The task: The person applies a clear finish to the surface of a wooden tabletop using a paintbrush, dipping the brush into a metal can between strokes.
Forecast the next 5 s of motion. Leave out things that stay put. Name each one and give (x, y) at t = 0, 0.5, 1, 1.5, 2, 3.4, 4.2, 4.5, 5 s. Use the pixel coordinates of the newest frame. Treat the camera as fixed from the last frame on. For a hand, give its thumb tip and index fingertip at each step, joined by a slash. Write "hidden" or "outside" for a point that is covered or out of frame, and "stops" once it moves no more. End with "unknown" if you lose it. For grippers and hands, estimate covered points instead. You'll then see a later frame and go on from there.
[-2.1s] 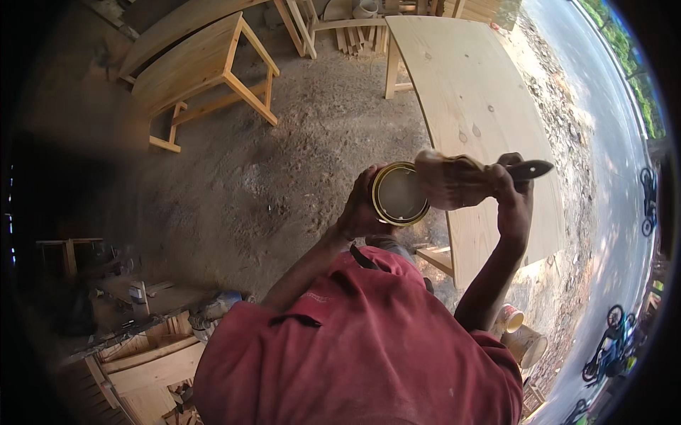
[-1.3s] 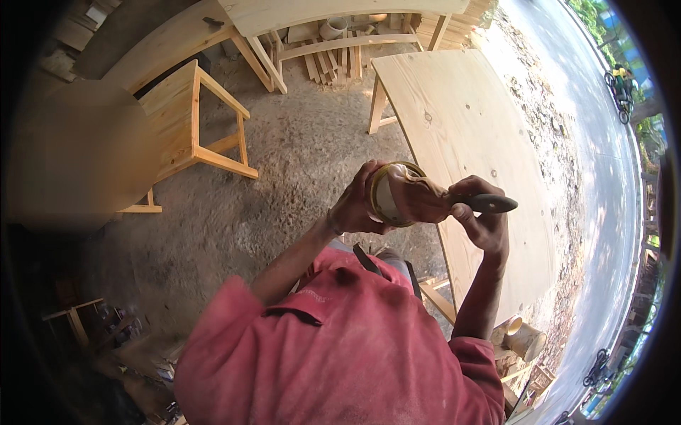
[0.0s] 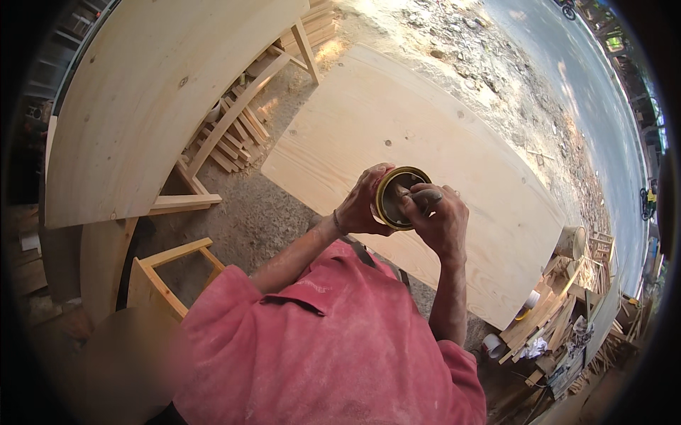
open metal can with gold rim: (400, 198) (389, 150) (380, 133) (375, 105) (330, 103) (331, 105) (398, 156) (429, 177) (451, 205)
paintbrush with cloth-wrapped head: (415, 197) (405, 147) (416, 123) (430, 125) (392, 79) (504, 163) (485, 134) (542, 199) (571, 225)
left hand: (398, 222)/(390, 169) (382, 179)/(383, 118) (378, 161)/(371, 101) (381, 138)/(360, 81) (340, 126)/(318, 89) (340, 131)/(315, 88) (402, 183)/(386, 132) (428, 203)/(419, 152) (449, 232)/(444, 180)
right hand: (409, 200)/(414, 195) (397, 148)/(406, 143) (417, 118)/(427, 118) (450, 135)/(452, 127) (402, 84)/(403, 83) (513, 165)/(515, 165) (493, 134)/(492, 133) (549, 201)/(549, 201) (568, 220)/(569, 220)

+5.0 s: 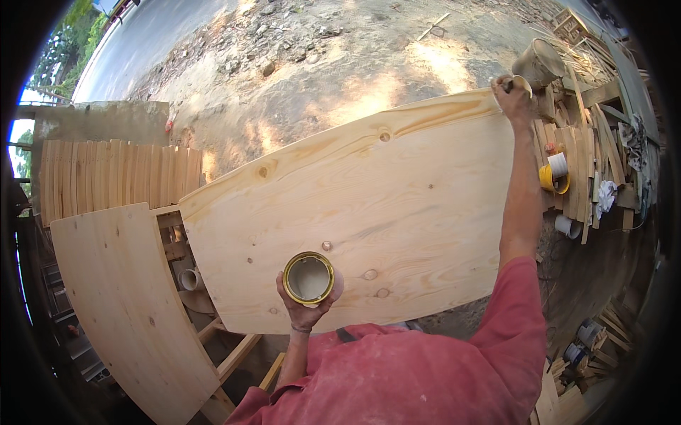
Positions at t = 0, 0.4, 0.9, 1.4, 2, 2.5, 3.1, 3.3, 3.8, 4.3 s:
open metal can with gold rim: (312, 278) (313, 273) (321, 267) (330, 261) (315, 265) (316, 259) (318, 253) (314, 259) (314, 268) (303, 284)
paintbrush with cloth-wrapped head: (508, 86) (426, 110) (513, 155) (519, 271) (523, 197) (514, 164) (550, 265) (516, 140) (520, 216) (530, 283)
left hand: (334, 297)/(281, 270) (335, 293)/(283, 265) (340, 292)/(289, 254) (343, 288)/(299, 241) (329, 287)/(283, 245) unknown
right hand: (498, 86)/(499, 83) (430, 109)/(428, 106) (524, 162)/(525, 164) (526, 280)/(523, 280) (520, 198)/(524, 198) (526, 172)/(523, 172) (547, 263)/(549, 259) (515, 140)/(519, 137) (529, 226)/(529, 224) (527, 289)/(535, 282)

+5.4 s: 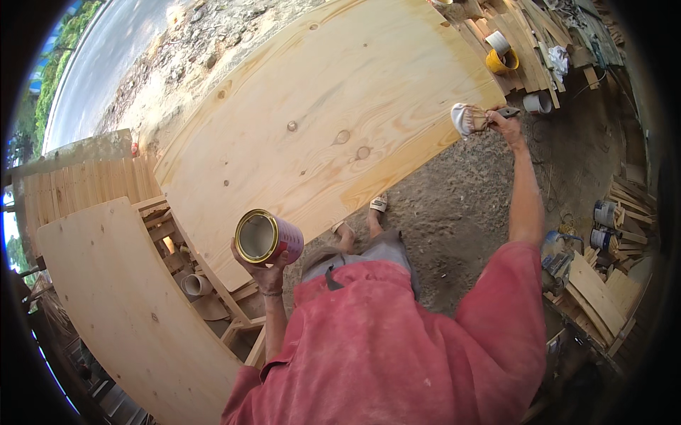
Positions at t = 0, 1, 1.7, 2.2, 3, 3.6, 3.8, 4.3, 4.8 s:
open metal can with gold rim: (267, 239) (222, 278) (221, 290) (228, 286) (226, 297) (225, 300) (226, 300) (230, 300) (217, 298)
paintbrush with cloth-wrapped head: (482, 118) (312, 232) (402, 176) (286, 257) (220, 299) (222, 302) (222, 304) (221, 304) (224, 294)
left hand: (287, 252)/(234, 237) (244, 289)/(198, 278) (242, 301)/(199, 290) (250, 293)/(206, 285) (253, 300)/(204, 297) (251, 304)/(202, 300) (250, 303)/(203, 299) (255, 305)/(206, 301) (245, 300)/(197, 302)
right hand: (490, 112)/(490, 110) (307, 243)/(305, 239) (404, 177)/(405, 173) (289, 255)/(290, 250) (218, 298)/(221, 296) (224, 306)/(221, 301) (224, 307)/(220, 302) (221, 306)/(221, 302) (231, 298)/(225, 292)

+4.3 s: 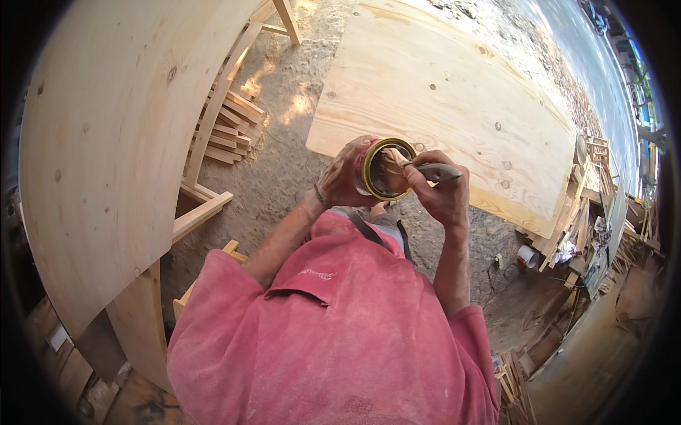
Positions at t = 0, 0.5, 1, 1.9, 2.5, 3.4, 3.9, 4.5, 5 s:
open metal can with gold rim: (385, 169) (373, 152) (342, 139) (271, 139) (257, 155) (246, 161) (241, 162) (245, 168) (254, 147)
paintbrush with cloth-wrapped head: (413, 169) (440, 168) (427, 153) (507, 215) (334, 153) (332, 131) (345, 139) (363, 19) (354, 56)
left hand: (383, 197)/(369, 141) (387, 184)/(354, 130) (360, 170)/(321, 118) (285, 155)/(232, 126) (272, 173)/(215, 148) (269, 179)/(209, 162) (266, 176)/(209, 168) (269, 176)/(210, 177) (277, 160)/(218, 158)
right hand: (411, 171)/(413, 167) (451, 181)/(456, 172) (442, 170)/(440, 164) (512, 215)/(513, 216) (336, 161)/(339, 157) (337, 134)/(339, 131) (348, 138)/(349, 136) (359, 26)/(354, 23) (356, 52)/(355, 52)

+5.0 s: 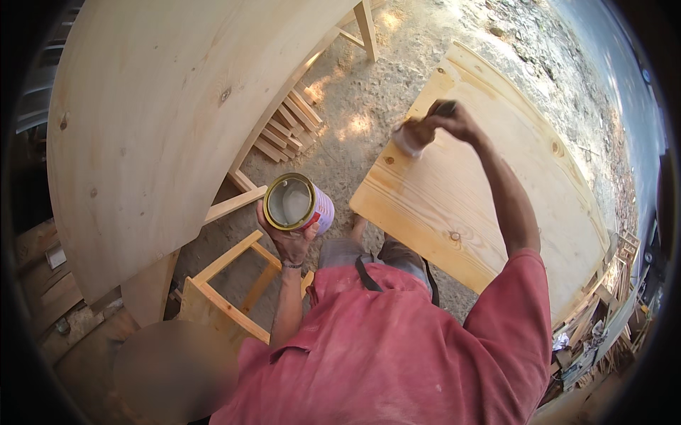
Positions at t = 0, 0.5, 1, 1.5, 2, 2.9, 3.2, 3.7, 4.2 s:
open metal can with gold rim: (297, 204) (313, 214) (316, 217) (328, 212) (328, 207) (352, 197) (341, 191) (325, 181) (323, 166)
paintbrush with cloth-wrapped head: (426, 126) (432, 81) (422, 89) (520, 115) (482, 102) (564, 180) (503, 119) (535, 131) (447, 114)
left hand: (316, 224)/(259, 203) (334, 236)/(274, 209) (336, 237)/(279, 210) (348, 235)/(287, 204) (344, 229)/(289, 196) (363, 223)/(311, 177) (352, 217)/(303, 171) (337, 210)/(285, 163) (338, 198)/(285, 148)
right hand: (429, 123)/(428, 121) (437, 84)/(434, 85) (425, 92)/(425, 94) (528, 116)/(529, 115) (474, 95)/(474, 94) (562, 174)/(565, 174) (493, 107)/(497, 108) (540, 128)/(540, 127) (438, 119)/(436, 113)

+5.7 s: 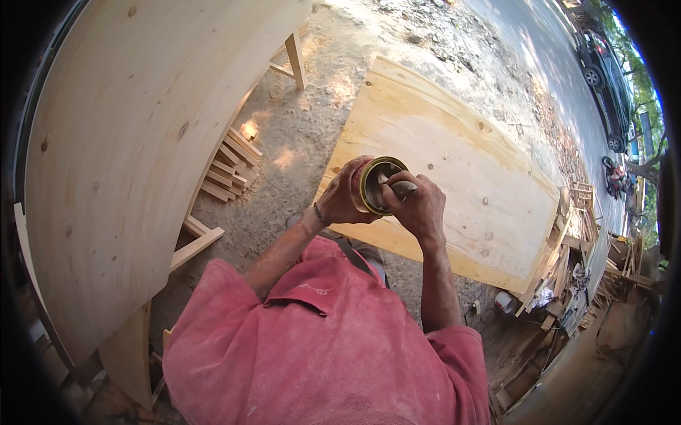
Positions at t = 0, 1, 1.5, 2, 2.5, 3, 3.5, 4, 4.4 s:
open metal can with gold rim: (379, 186) (380, 188) (384, 172) (363, 158) (335, 156) (347, 154) (350, 162) (367, 158) (367, 162)
paintbrush with cloth-wrapped head: (394, 186) (404, 195) (431, 187) (428, 146) (445, 152) (463, 153) (522, 188) (436, 130) (529, 190)
left hand: (380, 213)/(362, 159) (376, 213)/(371, 158) (383, 203)/(368, 142) (371, 184)/(347, 133) (350, 187)/(311, 137) (359, 183)/(317, 132) (359, 190)/(321, 139) (377, 183)/(339, 130) (373, 189)/(339, 136)
right hand: (389, 189)/(395, 183) (406, 199)/(408, 193) (448, 204)/(452, 195) (438, 158)/(438, 153) (449, 152)/(450, 151) (469, 154)/(470, 153) (518, 184)/(520, 185) (442, 132)/(441, 131) (530, 186)/(532, 186)

